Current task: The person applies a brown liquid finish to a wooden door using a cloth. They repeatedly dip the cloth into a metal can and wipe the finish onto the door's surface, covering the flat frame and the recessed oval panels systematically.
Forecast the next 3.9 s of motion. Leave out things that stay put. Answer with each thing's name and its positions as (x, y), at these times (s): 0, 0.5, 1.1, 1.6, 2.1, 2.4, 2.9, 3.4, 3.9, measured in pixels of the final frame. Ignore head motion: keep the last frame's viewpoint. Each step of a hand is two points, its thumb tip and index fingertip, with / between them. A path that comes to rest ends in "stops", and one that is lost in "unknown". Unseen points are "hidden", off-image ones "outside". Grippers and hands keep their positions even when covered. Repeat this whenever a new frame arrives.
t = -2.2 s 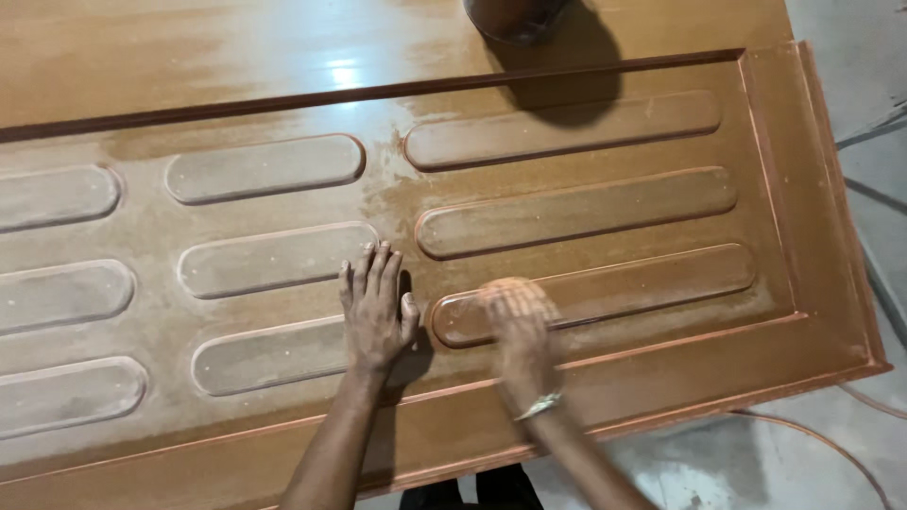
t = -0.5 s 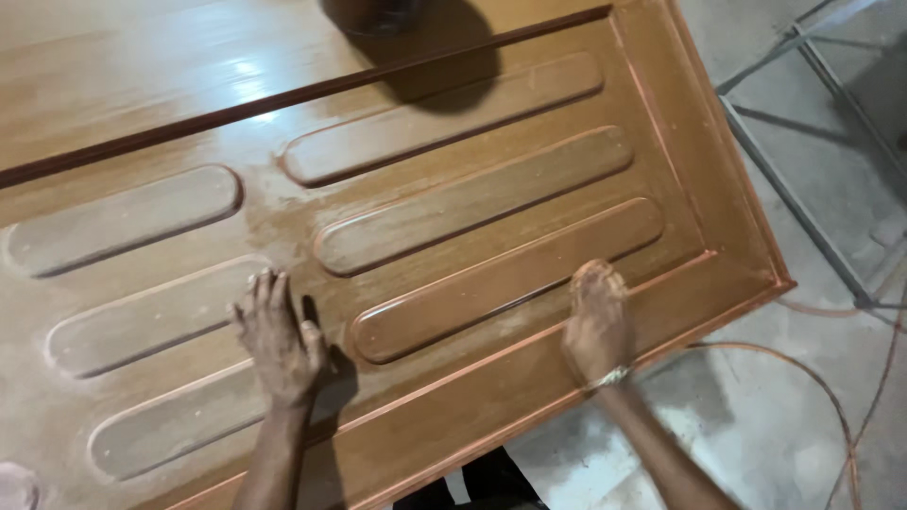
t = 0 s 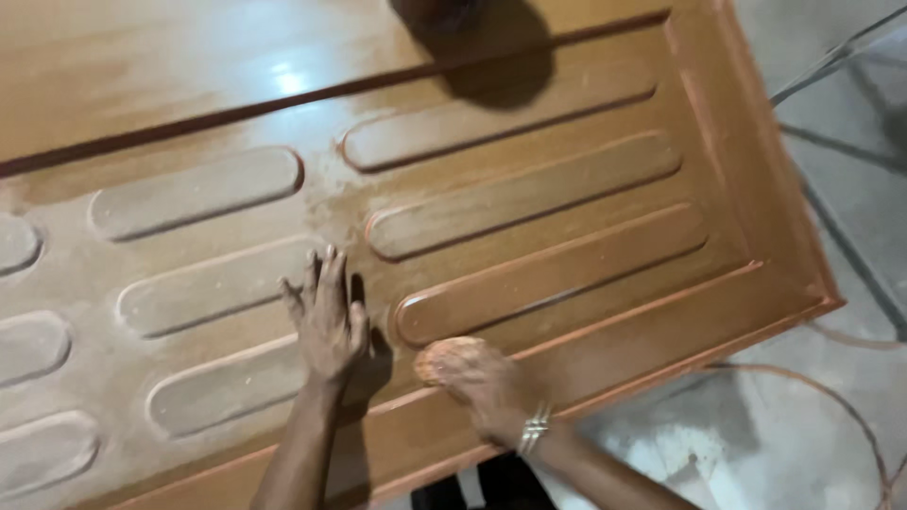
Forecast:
orange stained cloth: (444, 358) (731, 227) (681, 270) (646, 199) (670, 195) (503, 245) (336, 221) (339, 271) (325, 233)
left hand: (357, 302)/(337, 254) (366, 298)/(343, 251) (366, 295)/(345, 252) (374, 297)/(351, 252) (366, 301)/(341, 257) (354, 299)/(324, 256) (286, 286)/(257, 239) (289, 285)/(256, 235) (294, 284)/(266, 238)
right hand: (453, 389)/(430, 366) (731, 243)/(727, 245) (691, 297)/(685, 263) (643, 224)/(633, 202) (666, 211)/(652, 189) (514, 271)/(502, 244) (353, 250)/(329, 219) (355, 310)/(329, 272) (362, 273)/(325, 237)

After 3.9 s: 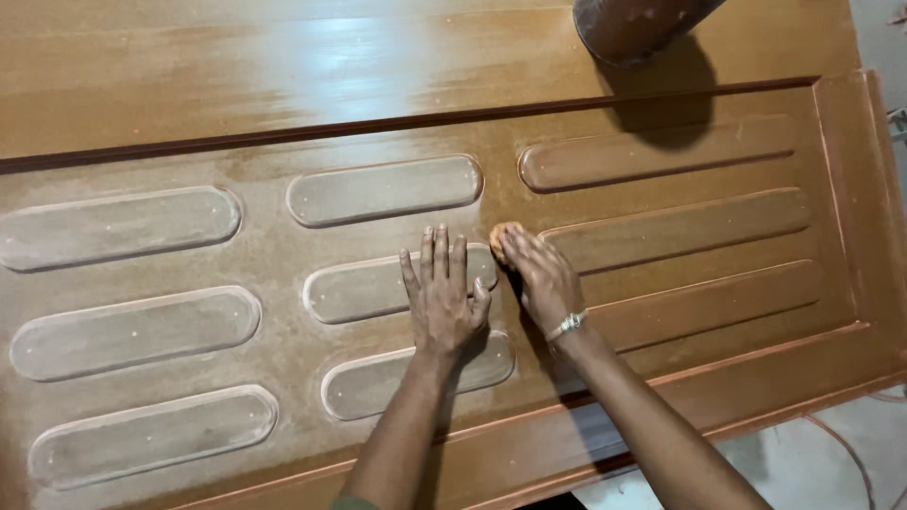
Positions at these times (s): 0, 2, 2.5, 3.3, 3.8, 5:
orange stained cloth: (505, 239) (537, 148) (672, 133) (545, 165) (770, 148) outside
left hand: (478, 284)/(457, 237) (494, 232)/(471, 189) (479, 230)/(453, 193) (476, 225)/(452, 188) (481, 220)/(463, 183) (491, 230)/(459, 187)
right hand: (534, 281)/(508, 243) (537, 168)/(529, 150) (683, 161)/(667, 148) (559, 198)/(542, 167) (739, 184)/(754, 144) outside

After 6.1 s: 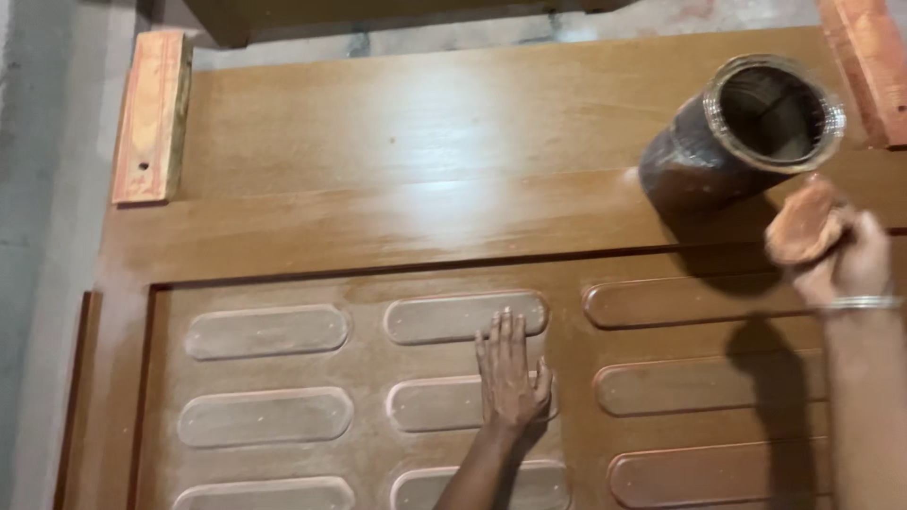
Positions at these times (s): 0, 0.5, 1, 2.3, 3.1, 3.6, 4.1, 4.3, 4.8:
orange stained cloth: (804, 224) (515, 318) (414, 322) (532, 338) (554, 332) (451, 341) (395, 299) (401, 295) (440, 262)
left hand: (538, 359)/(512, 314) (371, 345)/(349, 308) (355, 348)/(340, 306) (361, 340)/(348, 304) (363, 338)/(347, 301) (357, 336)/(338, 295) stops
right hand: (846, 207)/(813, 192) (524, 317)/(530, 307) (426, 350)/(412, 314) (537, 358)/(527, 334) (555, 357)/(549, 326) (459, 344)/(459, 334) (406, 315)/(403, 303) (409, 319)/(401, 305) (443, 296)/(431, 282)

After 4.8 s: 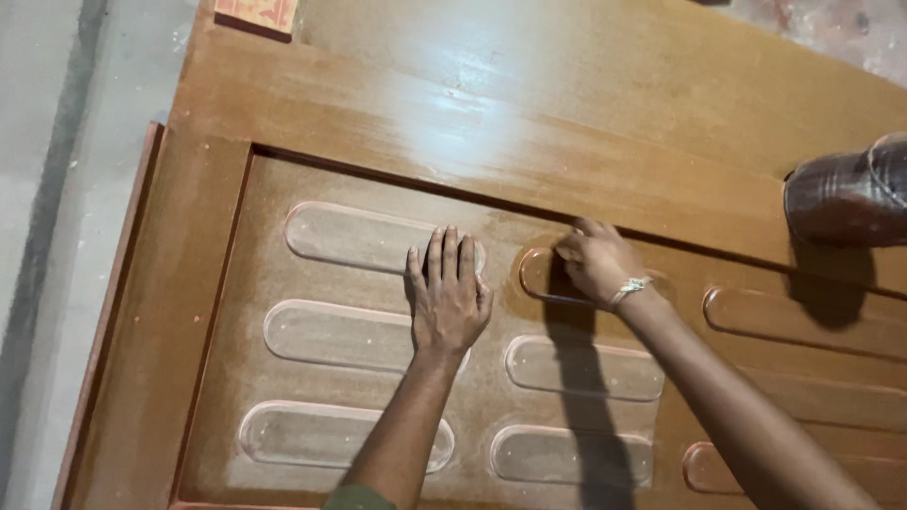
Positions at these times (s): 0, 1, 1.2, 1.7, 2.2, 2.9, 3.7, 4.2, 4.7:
orange stained cloth: (575, 232) (500, 228) (623, 256) (469, 219) (524, 307) (547, 316) (596, 273) (529, 230) (481, 219)
left hand: (479, 281)/(466, 236) (482, 283)/(466, 237) (482, 290)/(467, 240) (473, 276)/(451, 234) (480, 281)/(461, 237) (479, 281)/(465, 240) (486, 288)/(473, 246) (479, 283)/(455, 240) (350, 265)/(313, 225)
right hand: (570, 268)/(554, 249) (507, 259)/(491, 235) (633, 274)/(614, 258) (477, 248)/(459, 224) (533, 337)/(521, 306) (547, 348)/(535, 321) (589, 296)/(579, 271) (520, 256)/(516, 238) (480, 249)/(461, 234)

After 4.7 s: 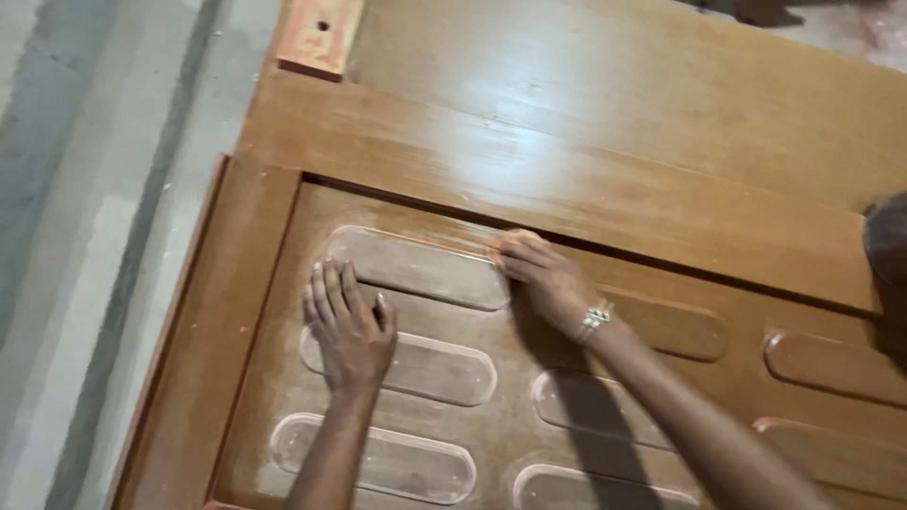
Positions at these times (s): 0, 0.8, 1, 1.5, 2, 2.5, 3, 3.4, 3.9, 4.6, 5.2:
orange stained cloth: (513, 246) (502, 258) (514, 303) (545, 276) (499, 322) (440, 304) (379, 285) (390, 268) (404, 246) (389, 247) (364, 277)
left hand: (383, 294)/(349, 257) (376, 308)/(341, 264) (380, 314)/(345, 268) (381, 315)/(348, 270) (381, 314)/(349, 271) (353, 313)/(321, 282) (344, 329)/(308, 292) (337, 340)/(303, 298) (341, 341)/(310, 299) (339, 346)/(310, 303) (327, 351)/(298, 304)
right hand: (512, 276)/(492, 261) (492, 283)/(475, 264) (511, 332)/(513, 296) (545, 305)/(527, 291) (499, 333)/(506, 312) (378, 291)/(379, 280) (390, 284)/(393, 272) (368, 234)/(366, 222) (397, 250)/(399, 228) (384, 271)/(377, 236) (374, 309)/(359, 272)

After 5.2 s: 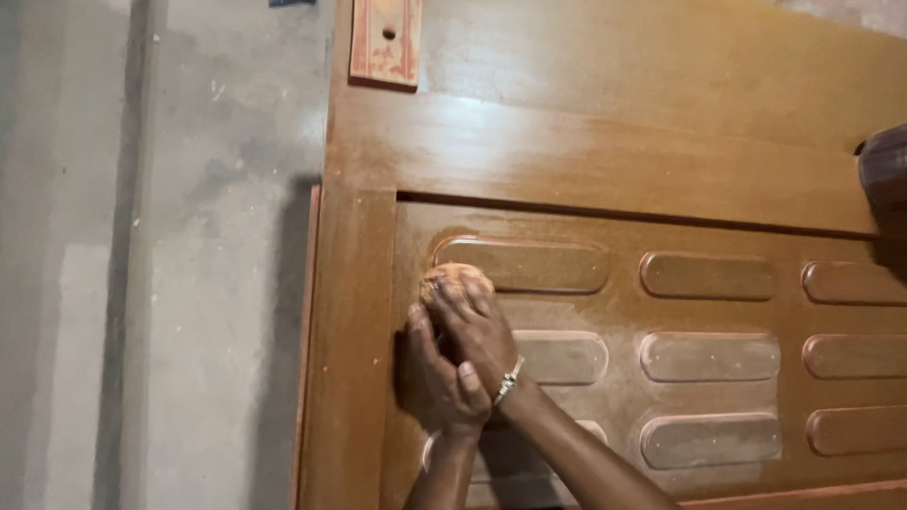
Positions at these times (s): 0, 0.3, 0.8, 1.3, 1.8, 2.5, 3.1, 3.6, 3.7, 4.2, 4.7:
orange stained cloth: (455, 282) (576, 238) (432, 222) (596, 308) (489, 296) (393, 209) (401, 252) (623, 329) (627, 319) (451, 319) (470, 307)
left hand: (469, 359)/(427, 319) (472, 351)/(431, 312) (477, 344)/(442, 305) (480, 356)/(444, 316) (425, 349)/(407, 299) (397, 346)/(379, 291) (387, 335)/(362, 290) (399, 335)/(378, 290) (398, 337)/(378, 293) (399, 338)/(385, 293) (381, 340)/(376, 292)
right hand: (470, 311)/(450, 277) (577, 258)/(556, 235) (459, 247)/(430, 231) (590, 334)/(578, 298) (496, 318)/(473, 303) (402, 244)/(381, 216) (416, 283)/(393, 258) (641, 338)/(623, 314) (635, 320)/(621, 303) (468, 319)/(463, 318) (484, 323)/(474, 305)

